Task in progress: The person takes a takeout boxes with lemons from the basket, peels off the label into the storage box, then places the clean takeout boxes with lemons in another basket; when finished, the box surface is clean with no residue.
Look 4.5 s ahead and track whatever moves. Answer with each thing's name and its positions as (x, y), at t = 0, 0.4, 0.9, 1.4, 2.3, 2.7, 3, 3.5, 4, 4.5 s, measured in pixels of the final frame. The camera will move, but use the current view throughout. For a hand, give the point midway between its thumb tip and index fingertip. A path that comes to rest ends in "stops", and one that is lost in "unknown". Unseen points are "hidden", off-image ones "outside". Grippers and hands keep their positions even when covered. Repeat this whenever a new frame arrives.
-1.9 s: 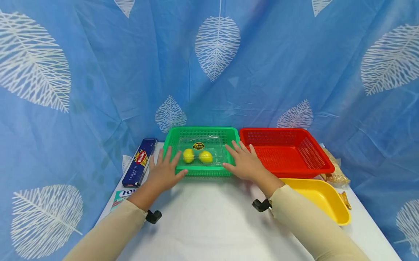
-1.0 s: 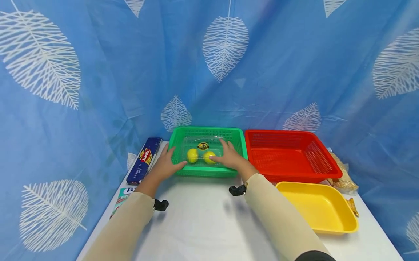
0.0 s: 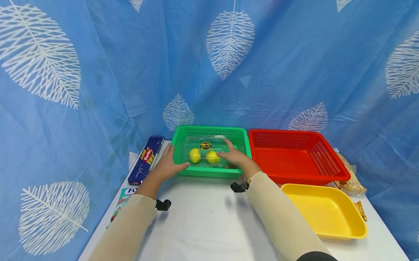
clear takeout box with two lemons: (206, 151) (206, 151) (207, 151) (209, 147) (208, 142) (208, 150) (209, 161) (210, 177) (211, 201) (214, 211)
black and gold label sticker: (206, 146) (205, 146) (205, 146) (208, 141) (209, 136) (209, 143) (209, 153) (211, 170) (211, 192) (213, 203)
right hand: (221, 146) (221, 146) (223, 145) (228, 141) (233, 136) (235, 143) (236, 153) (239, 168) (239, 188) (241, 198)

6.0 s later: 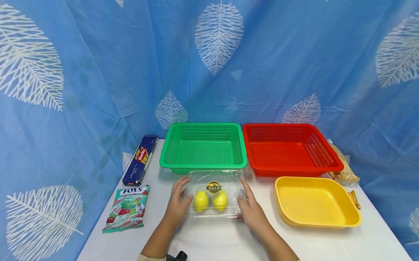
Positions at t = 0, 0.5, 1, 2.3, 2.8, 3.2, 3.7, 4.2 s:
right hand: (242, 188) (241, 188) (241, 188) (223, 189) stops

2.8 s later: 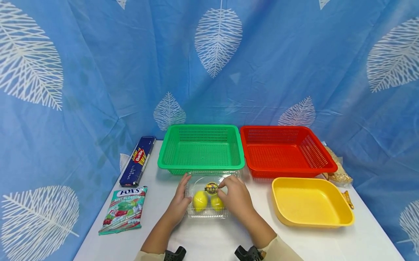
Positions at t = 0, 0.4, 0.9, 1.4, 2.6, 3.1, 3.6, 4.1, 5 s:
black and gold label sticker: (211, 188) (212, 189) (212, 188) (212, 188) (215, 184) (220, 182) (229, 182) (264, 183) (299, 203)
right hand: (221, 191) (222, 191) (221, 189) (222, 189) (225, 186) (231, 184) (240, 184) (275, 186) (310, 205)

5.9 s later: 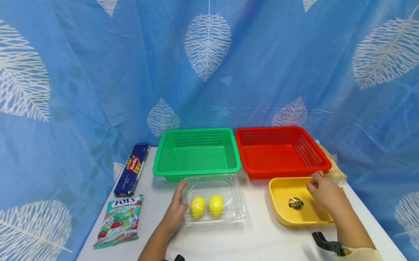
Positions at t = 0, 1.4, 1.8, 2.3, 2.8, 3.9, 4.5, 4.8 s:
clear takeout box with two lemons: hidden (213, 202) (217, 210) (234, 198) (247, 166) (273, 146) (276, 150) (281, 154)
right hand: (312, 186) (315, 159) stops

